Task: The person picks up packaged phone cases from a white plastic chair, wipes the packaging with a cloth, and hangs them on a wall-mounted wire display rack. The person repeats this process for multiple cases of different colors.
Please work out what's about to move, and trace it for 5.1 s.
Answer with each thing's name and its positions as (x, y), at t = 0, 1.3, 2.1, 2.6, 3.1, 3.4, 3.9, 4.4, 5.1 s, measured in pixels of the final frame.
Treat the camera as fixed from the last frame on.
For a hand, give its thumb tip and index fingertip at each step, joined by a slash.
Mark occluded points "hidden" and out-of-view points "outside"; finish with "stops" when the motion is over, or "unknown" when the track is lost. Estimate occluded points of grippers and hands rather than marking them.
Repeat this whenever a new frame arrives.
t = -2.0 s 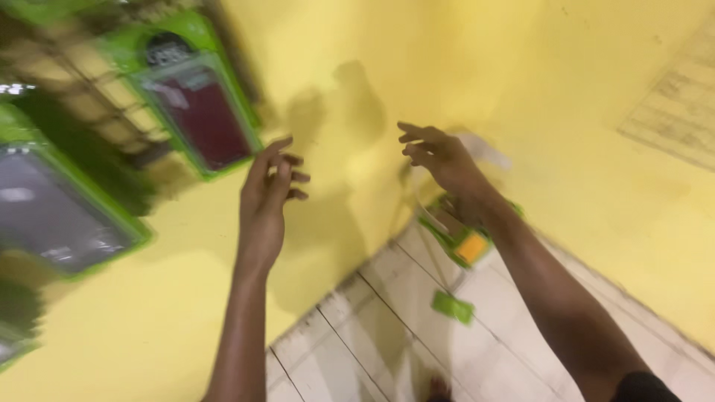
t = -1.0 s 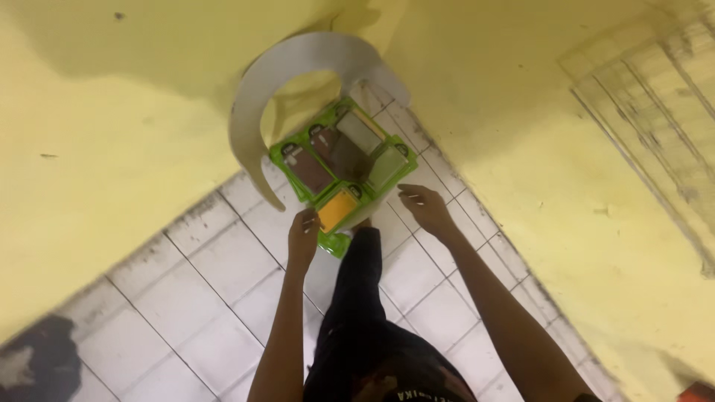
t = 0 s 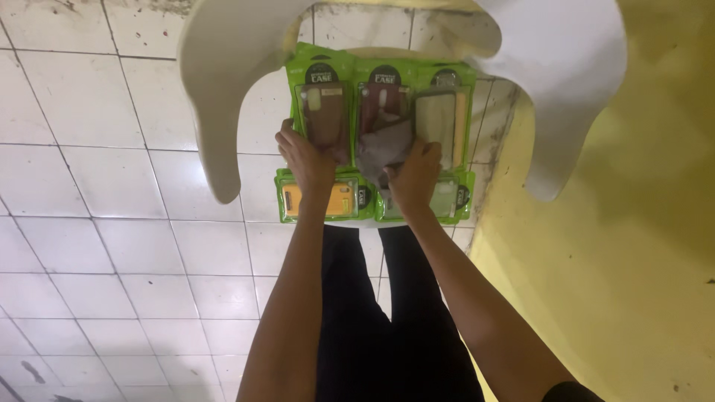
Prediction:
maroon phone case in green package: (324, 114) hidden outside outside outside outside outside outside outside
gray-brown wiping cloth: (385, 150) hidden outside hidden hidden outside hidden hidden (319, 390)
left hand: (325, 153)/(292, 120) outside outside unknown

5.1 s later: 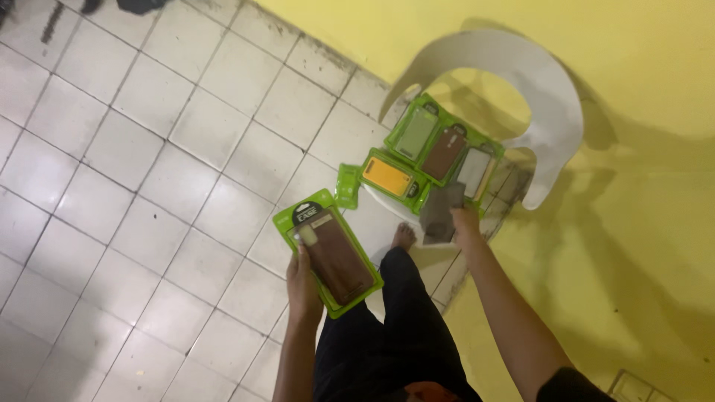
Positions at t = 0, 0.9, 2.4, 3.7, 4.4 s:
maroon phone case in green package: (332, 255) (311, 236) outside hidden hidden
gray-brown wiping cloth: (440, 212) (494, 189) stops
left hand: (299, 248)/(312, 239) (274, 238)/(286, 224) outside unknown
right hand: (450, 203)/(448, 196) (427, 185)/(421, 186) outside unknown

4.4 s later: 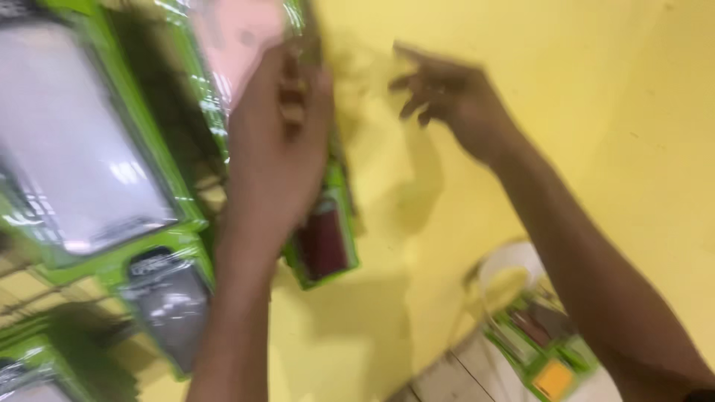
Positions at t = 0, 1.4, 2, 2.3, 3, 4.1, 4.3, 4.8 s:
orange phone case in green package: (553, 380) (553, 380) (546, 387) (543, 393) (617, 381) outside outside outside
gray-brown wiping cloth: (552, 322) (552, 322) (534, 324) (532, 329) (596, 330) outside outside outside
left hand: (321, 83)/(308, 50) (563, 360)/(552, 351) (555, 395)/(535, 368) (546, 398)/(530, 372) (623, 387)/(618, 372) outside outside outside
right hand: (419, 100)/(401, 55) (610, 346)/(599, 338) (549, 340)/(536, 317) (546, 345)/(531, 321) (611, 339)/(577, 314) outside outside outside

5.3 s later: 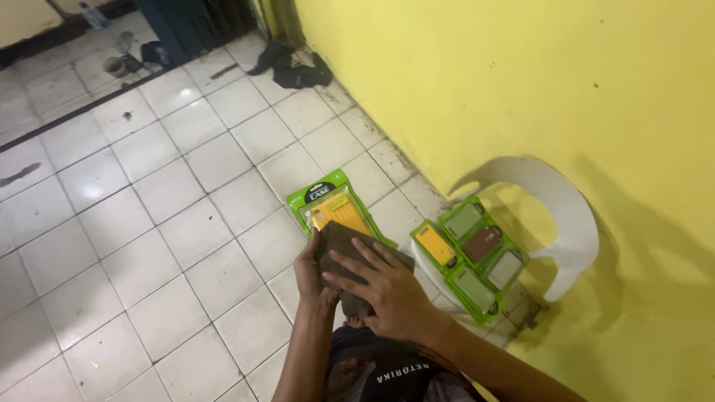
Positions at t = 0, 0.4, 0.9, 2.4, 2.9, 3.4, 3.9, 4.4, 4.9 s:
orange phone case in green package: (338, 229) (385, 236) (450, 266) (455, 256) (387, 208) (309, 133) outside outside outside
gray-brown wiping cloth: (357, 266) (404, 284) (462, 219) (482, 262) stops
left hand: (312, 228)/(334, 215) (359, 229)/(381, 225) (439, 233)/(451, 230) (436, 243)/(441, 239) (371, 213)/(368, 199) (285, 135)/(290, 136) (248, 11)/(249, 18) outside outside
right hand: (347, 319)/(323, 273) (418, 314)/(385, 291) (468, 253)/(460, 217) (478, 231)/(469, 229) (409, 179)/(405, 173) (325, 91)/(325, 91) outside outside outside

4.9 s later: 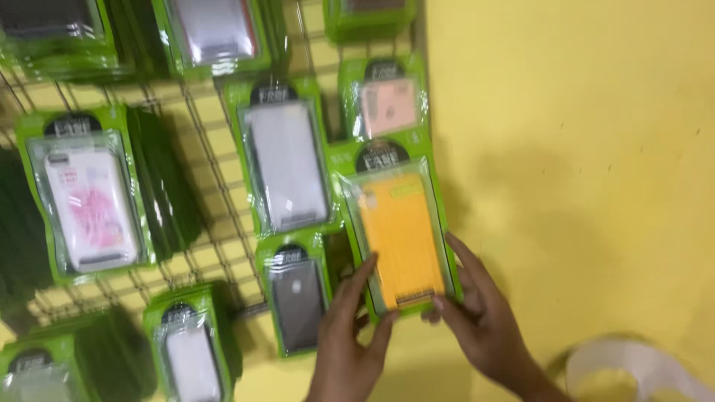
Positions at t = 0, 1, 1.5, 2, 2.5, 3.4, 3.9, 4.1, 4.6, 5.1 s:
orange phone case in green package: (397, 227) outside outside hidden hidden hidden hidden hidden hidden hidden
left hand: (396, 312)/(371, 251) outside outside (492, 269)/(485, 234) outside outside outside outside outside outside
right hand: (439, 303)/(449, 242) outside outside (528, 261)/(516, 229) outside outside outside/(639, 398) outside/(646, 401) outside outside

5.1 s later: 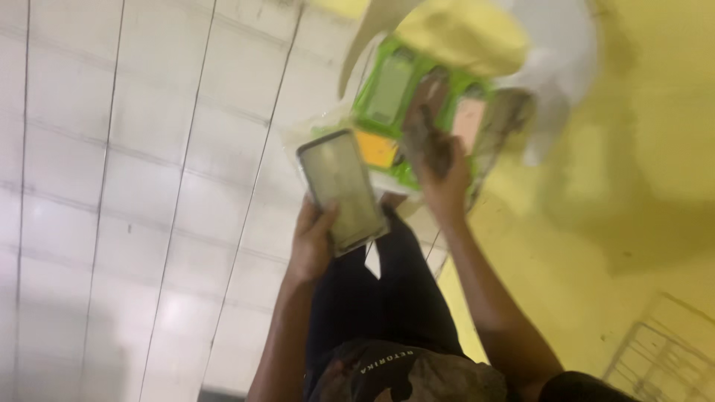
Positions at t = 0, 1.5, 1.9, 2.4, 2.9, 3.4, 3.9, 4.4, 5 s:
translucent phone case in clear wrapper: (341, 190) (143, 304) (144, 303) (217, 345) (320, 302) (371, 284) (389, 297) (329, 378) outside
gray-brown wiping cloth: (426, 143) outside outside (168, 388) (294, 383) (468, 205) (430, 176) (430, 176) hidden
left hand: (334, 205)/(339, 185) (17, 401)/(85, 338) outside/(104, 361) outside/(130, 379) (279, 362)/(301, 312) (324, 294)/(380, 262) (358, 296)/(398, 272) outside outside
right hand: (424, 159)/(445, 137) outside outside outside/(132, 366) outside (478, 196)/(477, 185) (469, 214)/(471, 196) outside outside

